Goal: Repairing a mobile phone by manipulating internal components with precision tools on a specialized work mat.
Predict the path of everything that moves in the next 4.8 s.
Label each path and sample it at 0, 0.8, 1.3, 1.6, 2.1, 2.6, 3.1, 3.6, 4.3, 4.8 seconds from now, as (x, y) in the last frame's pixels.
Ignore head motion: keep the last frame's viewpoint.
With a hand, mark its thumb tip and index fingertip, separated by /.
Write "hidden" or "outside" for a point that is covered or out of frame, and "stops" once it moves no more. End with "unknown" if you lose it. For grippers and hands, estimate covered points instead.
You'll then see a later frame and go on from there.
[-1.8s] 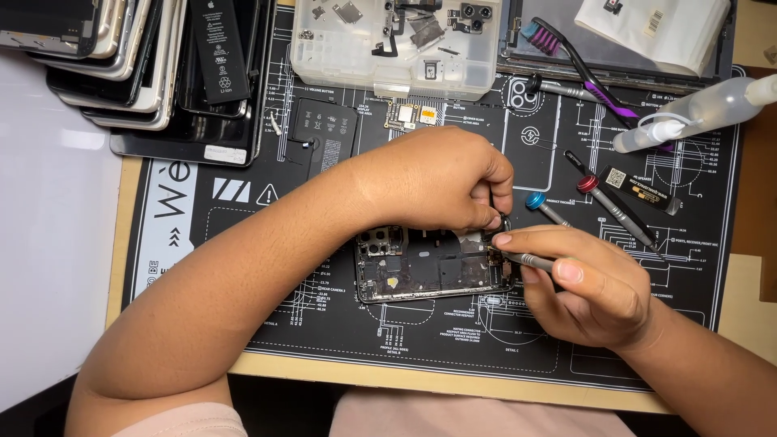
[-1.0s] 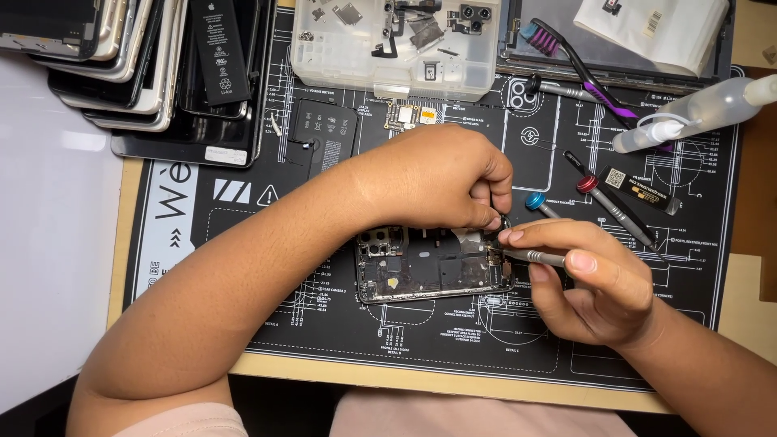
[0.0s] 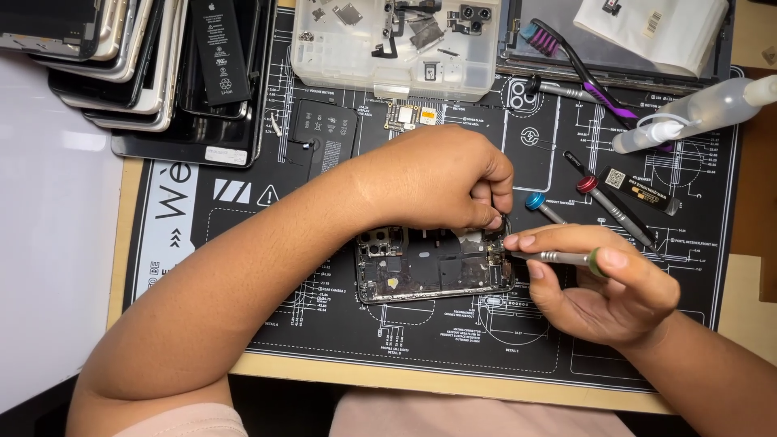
green-capped precision screwdriver: (554, 257) (533, 272) (507, 250) (501, 249) (505, 246) (511, 245) (506, 246) (501, 251) (507, 243) (535, 244)
left hand: (487, 218)/(496, 218) (480, 199)/(491, 200) (475, 198)/(490, 205) (474, 198)/(490, 206) (474, 196)/(490, 206) (474, 198)/(490, 205) (475, 198)/(490, 205) (479, 203)/(490, 206) (474, 197)/(489, 203) (477, 201)/(491, 214)
right hand: (537, 267)/(609, 255) (523, 255)/(510, 243) (511, 252)/(502, 241) (510, 251)/(506, 239) (511, 249)/(501, 237) (511, 247)/(505, 236) (509, 250)/(502, 238) (507, 254)/(504, 239) (508, 249)/(502, 237) (531, 245)/(525, 233)

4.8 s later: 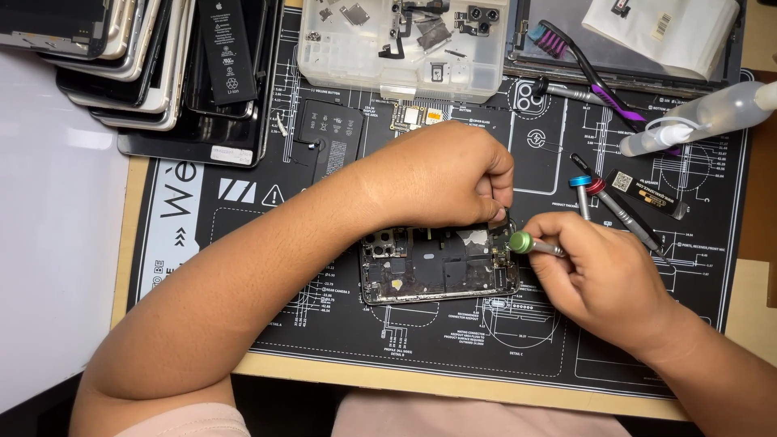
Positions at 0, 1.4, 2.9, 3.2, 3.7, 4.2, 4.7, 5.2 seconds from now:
green-capped precision screwdriver: (540, 246) (527, 307) (518, 307) (518, 308) (530, 303) (540, 257) (598, 244) (651, 208)
left hand: (482, 203)/(496, 216) (502, 216)/(499, 232) (493, 211)/(492, 230) (491, 215)/(494, 226) (501, 235)/(497, 220) stops
right hand: (536, 248)/(530, 236) (538, 288)/(526, 281) (529, 286)/(521, 282) (531, 287)/(521, 282) (536, 287)/(528, 282) (555, 258)/(551, 253) (579, 253)/(575, 248) (630, 208)/(660, 163)

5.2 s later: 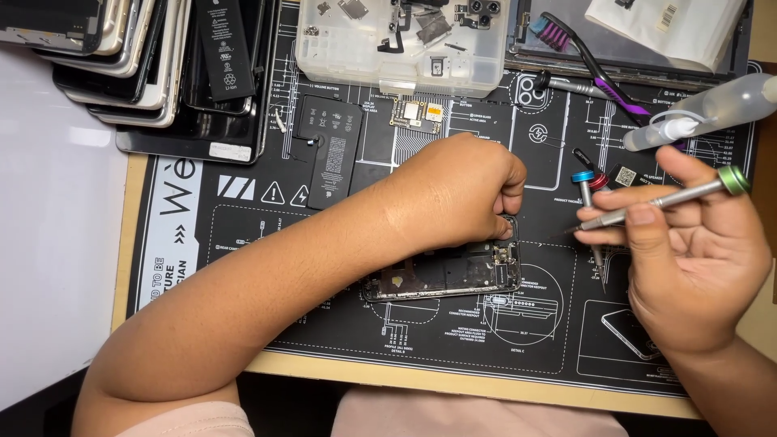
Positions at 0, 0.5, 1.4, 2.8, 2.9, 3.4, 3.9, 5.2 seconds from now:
green-capped precision screwdriver: (656, 204) (636, 195) (622, 199) (624, 197) (624, 197) (624, 196) (626, 196) (618, 201)
left hand: (504, 234)/(502, 218) (503, 235)/(504, 218) (503, 233)/(504, 219) (504, 234)/(504, 217) (504, 234)/(504, 217) (506, 235)/(503, 217) (506, 236)/(503, 218) (507, 229)/(546, 235)
right hand: (634, 204)/(665, 157) (604, 204)/(706, 142) (588, 212)/(676, 146) (597, 210)/(684, 147) (595, 208)/(683, 146) (608, 207)/(689, 146) (614, 202)/(694, 143) (602, 213)/(678, 150)

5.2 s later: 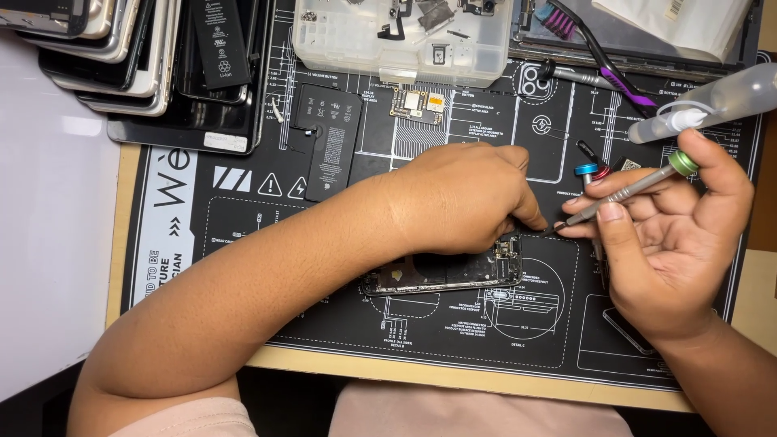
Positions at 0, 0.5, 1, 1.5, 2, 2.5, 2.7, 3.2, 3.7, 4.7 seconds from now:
green-capped precision screwdriver: (623, 194) (620, 241) (596, 225) (593, 221) (593, 221) (593, 224) (592, 223) (584, 238) (565, 283) (526, 275)
left hand: (508, 223)/(548, 228) (498, 223)/(513, 203) (501, 226)/(501, 214) (490, 231)/(503, 215) (485, 228)/(502, 211) (471, 207)/(477, 224) (480, 206)/(483, 221) (488, 219)/(512, 221) (495, 220)/(518, 216) (489, 221)/(511, 219)
right hand: (606, 206)/(687, 142) (599, 239)/(705, 233) (577, 234)/(663, 204) (577, 230)/(663, 203) (576, 231)/(664, 204) (577, 233)/(667, 206) (576, 231)/(664, 204) (569, 244)/(655, 231) (562, 274)/(546, 246) (526, 253)/(513, 225)

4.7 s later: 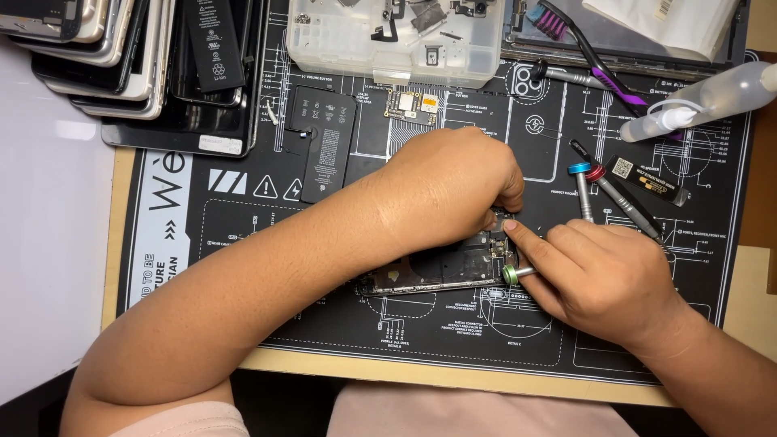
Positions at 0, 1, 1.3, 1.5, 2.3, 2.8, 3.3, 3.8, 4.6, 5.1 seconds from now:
green-capped precision screwdriver: (523, 273) (699, 292) (688, 218) (632, 234) (611, 233) (622, 201) (618, 197) (620, 193) stops
right hand: (523, 252)/(510, 224) (695, 292)/(676, 252) (637, 220)/(698, 180) (580, 236)/(720, 224) (569, 231)/(672, 232) (578, 211)/(682, 167) (577, 211)/(676, 163) (578, 208)/(682, 152) (581, 204)/(679, 152) (578, 202)/(670, 148)

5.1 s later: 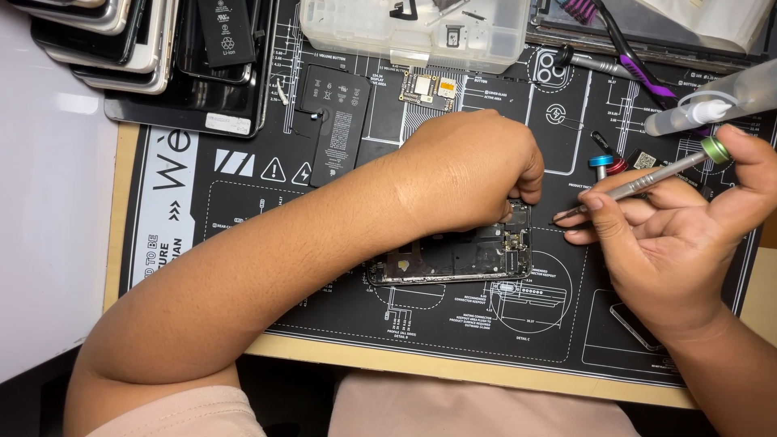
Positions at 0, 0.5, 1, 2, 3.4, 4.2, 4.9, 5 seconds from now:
green-capped precision screwdriver: (642, 183) (648, 179) (652, 180) (644, 177) (649, 180) (588, 220) (582, 219) (581, 216)
right hand: (599, 195)/(706, 140) (609, 186)/(721, 130) (612, 186)/(727, 129) (599, 176)/(713, 139) (604, 178)/(737, 136) (546, 228)/(649, 209) (543, 229)/(640, 210) (544, 228)/(641, 204)

